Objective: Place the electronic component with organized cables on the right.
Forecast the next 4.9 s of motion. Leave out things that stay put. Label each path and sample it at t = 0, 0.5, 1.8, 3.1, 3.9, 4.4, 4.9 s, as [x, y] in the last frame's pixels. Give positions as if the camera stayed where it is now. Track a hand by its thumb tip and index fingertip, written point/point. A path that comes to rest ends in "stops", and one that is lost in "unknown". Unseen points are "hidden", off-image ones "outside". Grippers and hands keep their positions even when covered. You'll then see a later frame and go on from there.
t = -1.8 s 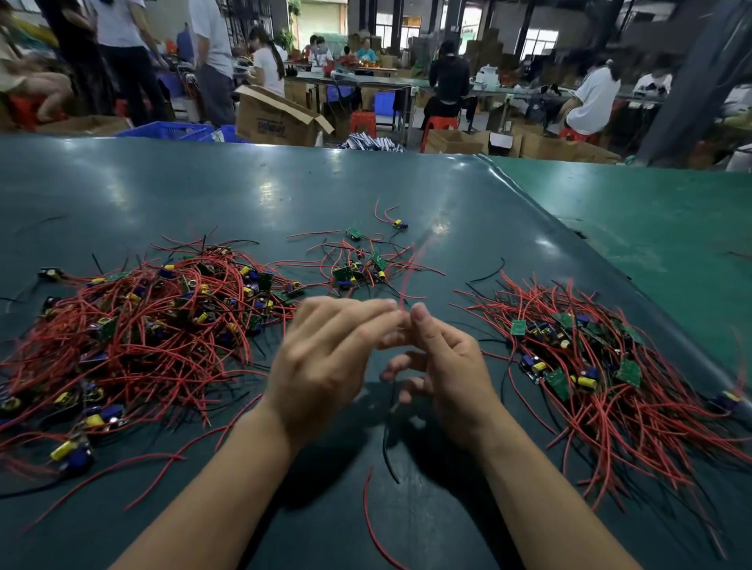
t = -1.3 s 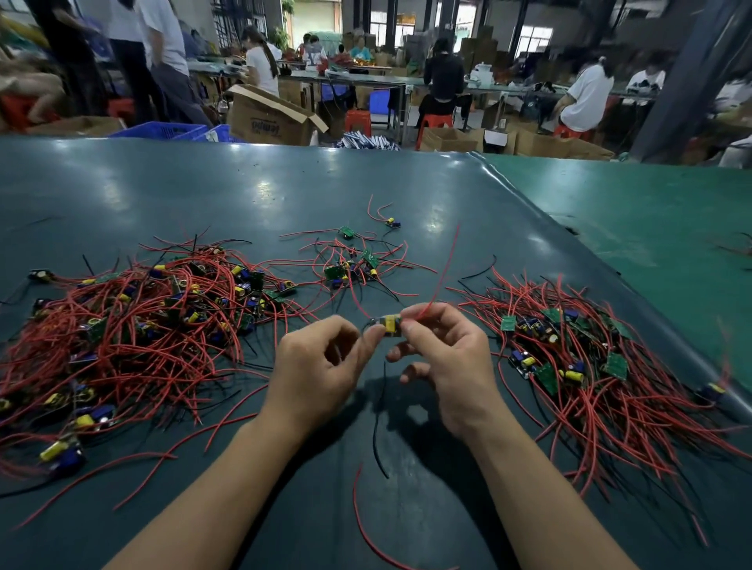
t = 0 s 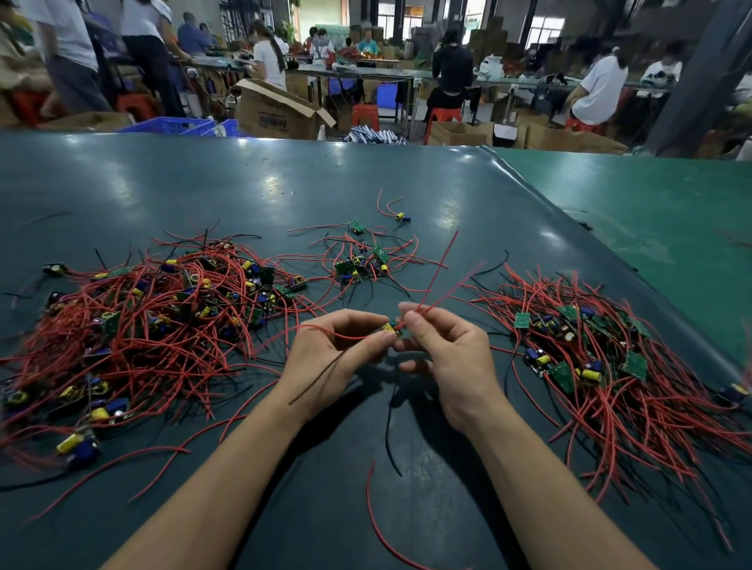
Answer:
small circuit board with red and black wires: [391, 329] [388, 329] [394, 336] [386, 307] [389, 324] [388, 327] [395, 334]
left hand: [393, 340]/[388, 324] [389, 340]/[386, 330] [396, 348]/[395, 336] [377, 315]/[385, 313] [400, 341]/[385, 324] [404, 348]/[383, 329] [402, 352]/[387, 336]
right hand: [405, 315]/[398, 311] [433, 307]/[428, 312] [505, 286]/[484, 293] [405, 310]/[394, 306] [435, 300]/[417, 310] [454, 296]/[444, 298] [462, 299]/[462, 295]

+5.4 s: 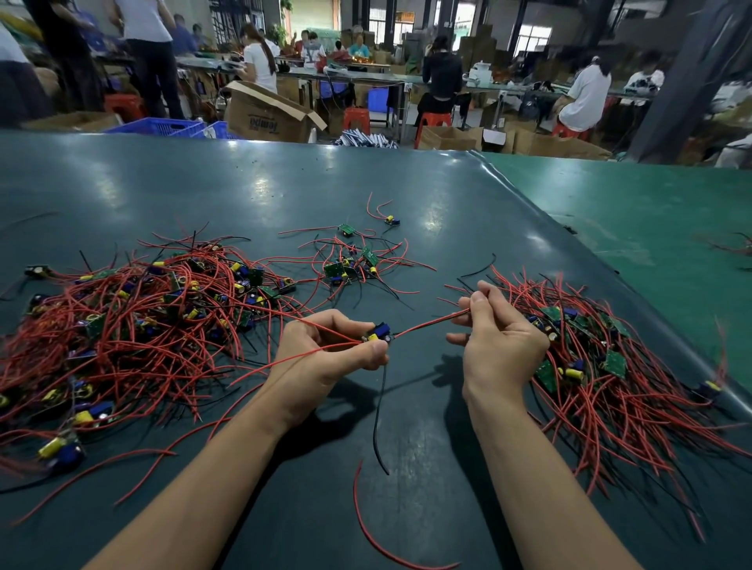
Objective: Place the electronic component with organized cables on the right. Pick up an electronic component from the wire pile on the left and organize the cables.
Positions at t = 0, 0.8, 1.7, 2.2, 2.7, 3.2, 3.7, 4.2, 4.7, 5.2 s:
small circuit board with red and black wires: [378, 334] [355, 303] [511, 288] hidden hidden hidden hidden hidden hidden hidden
small circuit board with red and black wires: hidden hidden hidden hidden hidden hidden hidden hidden [232, 298] [317, 282]
left hand: [387, 350]/[371, 336] [362, 317]/[352, 309] [263, 267]/[286, 285] [202, 300]/[191, 294] [205, 308]/[187, 302] [207, 314]/[190, 303] [192, 331]/[180, 309] [204, 313]/[188, 297] [249, 302]/[217, 274] [323, 294]/[303, 270]
right hand: [479, 297]/[481, 284] [472, 278]/[460, 276] [525, 282]/[504, 303] [467, 308]/[456, 316] [440, 314]/[433, 320] [434, 319]/[426, 324] [435, 321]/[425, 324] [433, 321]/[425, 324] [430, 320]/[422, 324] [413, 313]/[405, 323]

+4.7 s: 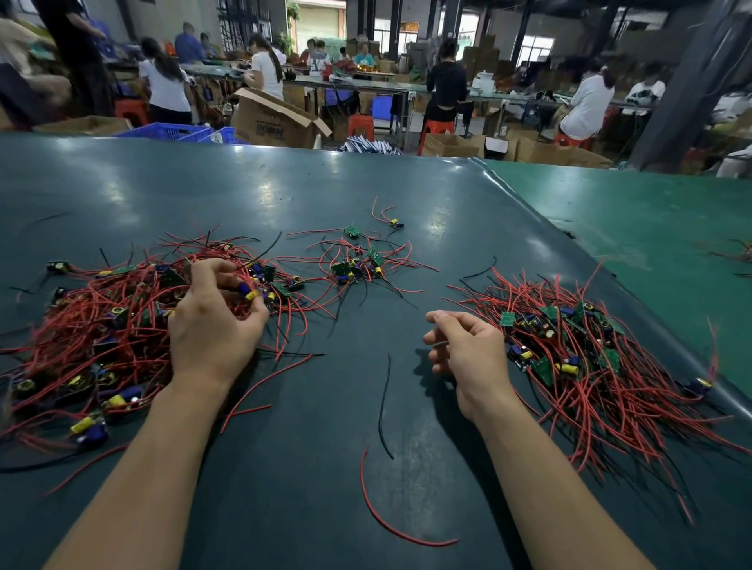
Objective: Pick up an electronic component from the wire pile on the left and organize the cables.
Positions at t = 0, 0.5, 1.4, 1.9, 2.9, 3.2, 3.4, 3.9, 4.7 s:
small circuit board with red and black wires: [247, 291] [330, 275] [402, 319] [389, 333] [383, 332] [384, 330] [379, 327] [348, 317] [387, 326]
left hand: [262, 296]/[233, 269] [334, 287]/[317, 264] [397, 325]/[399, 339] [384, 322]/[378, 352] [381, 322]/[377, 347] [379, 321]/[376, 344] [373, 317]/[367, 339] [386, 320]/[370, 300] [391, 336]/[387, 317]
right hand: [434, 316]/[426, 319] [418, 309]/[410, 317] [405, 303]/[383, 298] [408, 313]/[401, 306] [462, 302]/[459, 292] [477, 298]/[467, 296] [503, 301]/[485, 300] [391, 314]/[371, 304] [423, 301]/[432, 314]

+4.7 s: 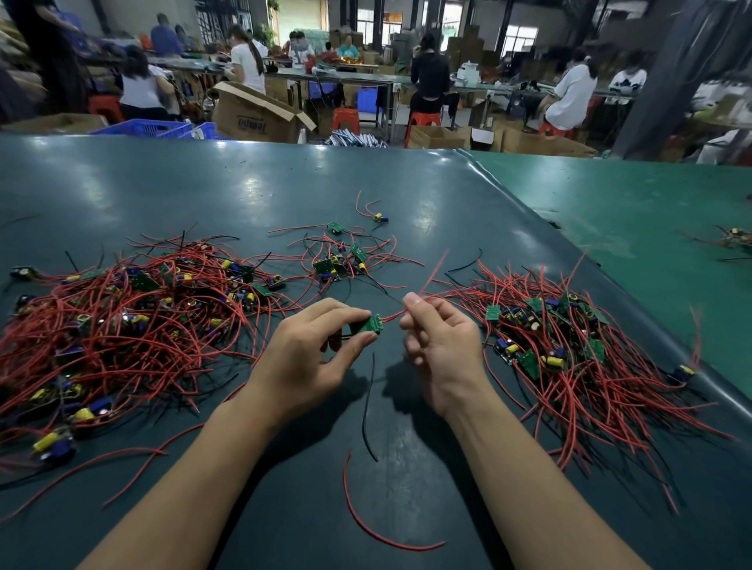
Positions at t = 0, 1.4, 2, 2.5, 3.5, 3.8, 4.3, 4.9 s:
small circuit board with red and black wires: [368, 324] [403, 298] hidden hidden hidden hidden hidden hidden
small circuit board with red and black wires: hidden hidden hidden [198, 253] [384, 316] [381, 318] [380, 328] [380, 331]
left hand: [371, 335]/[367, 315] [316, 300]/[317, 292] [208, 308]/[183, 316] [193, 252]/[201, 265] [378, 319]/[384, 316] [376, 331]/[376, 317] [375, 336]/[374, 328] [380, 343]/[376, 333]
right hand: [404, 297]/[414, 311] [410, 294]/[405, 329] [465, 293]/[453, 308] [402, 301]/[393, 324] [393, 300]/[378, 305] [391, 304]/[386, 319] [451, 291]/[431, 303] [478, 290]/[460, 290]

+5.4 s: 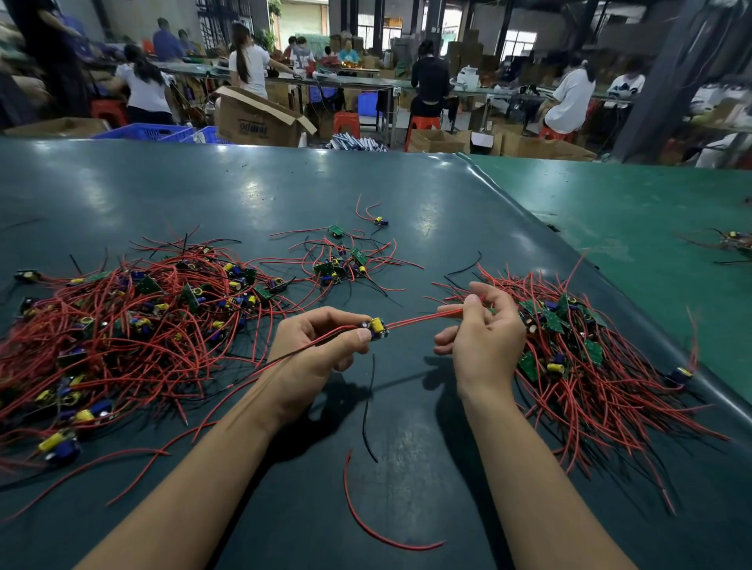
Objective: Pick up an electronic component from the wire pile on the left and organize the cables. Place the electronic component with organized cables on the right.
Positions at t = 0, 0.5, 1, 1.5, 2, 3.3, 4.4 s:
small circuit board with red and black wires: [376, 328] [346, 300] [353, 320] [366, 326] [367, 329] hidden hidden
left hand: [369, 337]/[369, 326] [350, 302]/[338, 297] [372, 328]/[356, 302] [372, 339]/[366, 311] [377, 341]/[367, 318] [226, 277]/[217, 279] [348, 301]/[350, 290]
right hand: [479, 299]/[474, 283] [355, 330]/[363, 290] [374, 305]/[363, 307] [379, 313]/[374, 310] [459, 286]/[450, 295] [533, 277]/[500, 296] [361, 340]/[366, 294]

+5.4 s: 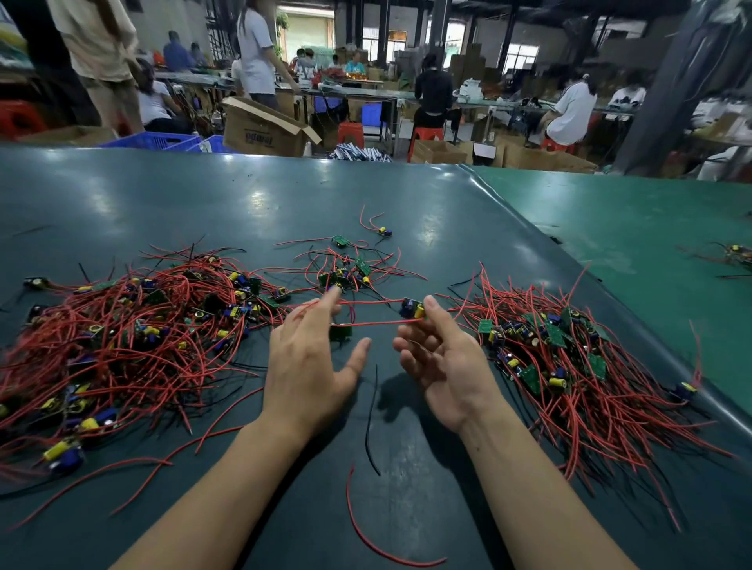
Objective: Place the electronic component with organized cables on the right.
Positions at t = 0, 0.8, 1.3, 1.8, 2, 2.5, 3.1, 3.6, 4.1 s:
small circuit board with red and black wires: [340, 334] [303, 296] [309, 291] [346, 319] [365, 347] [381, 353] [372, 336] [365, 344] [371, 348]
small circuit board with red wires: [411, 309] [439, 311] [437, 296] hidden hidden hidden hidden hidden hidden
left hand: [366, 339]/[337, 288] [303, 306]/[252, 263] [303, 301]/[261, 261] [332, 317]/[288, 261] [354, 332]/[317, 270] [371, 339]/[374, 342] [371, 355]/[359, 338] [374, 355]/[367, 344] [374, 360]/[370, 352]
right hand: [422, 299]/[403, 319] [453, 293]/[437, 310] [428, 307]/[442, 286] [371, 272]/[365, 284] [373, 344]/[370, 337] [397, 342]/[389, 335] [385, 326]/[379, 343] [378, 329]/[376, 355] [421, 313]/[414, 328]

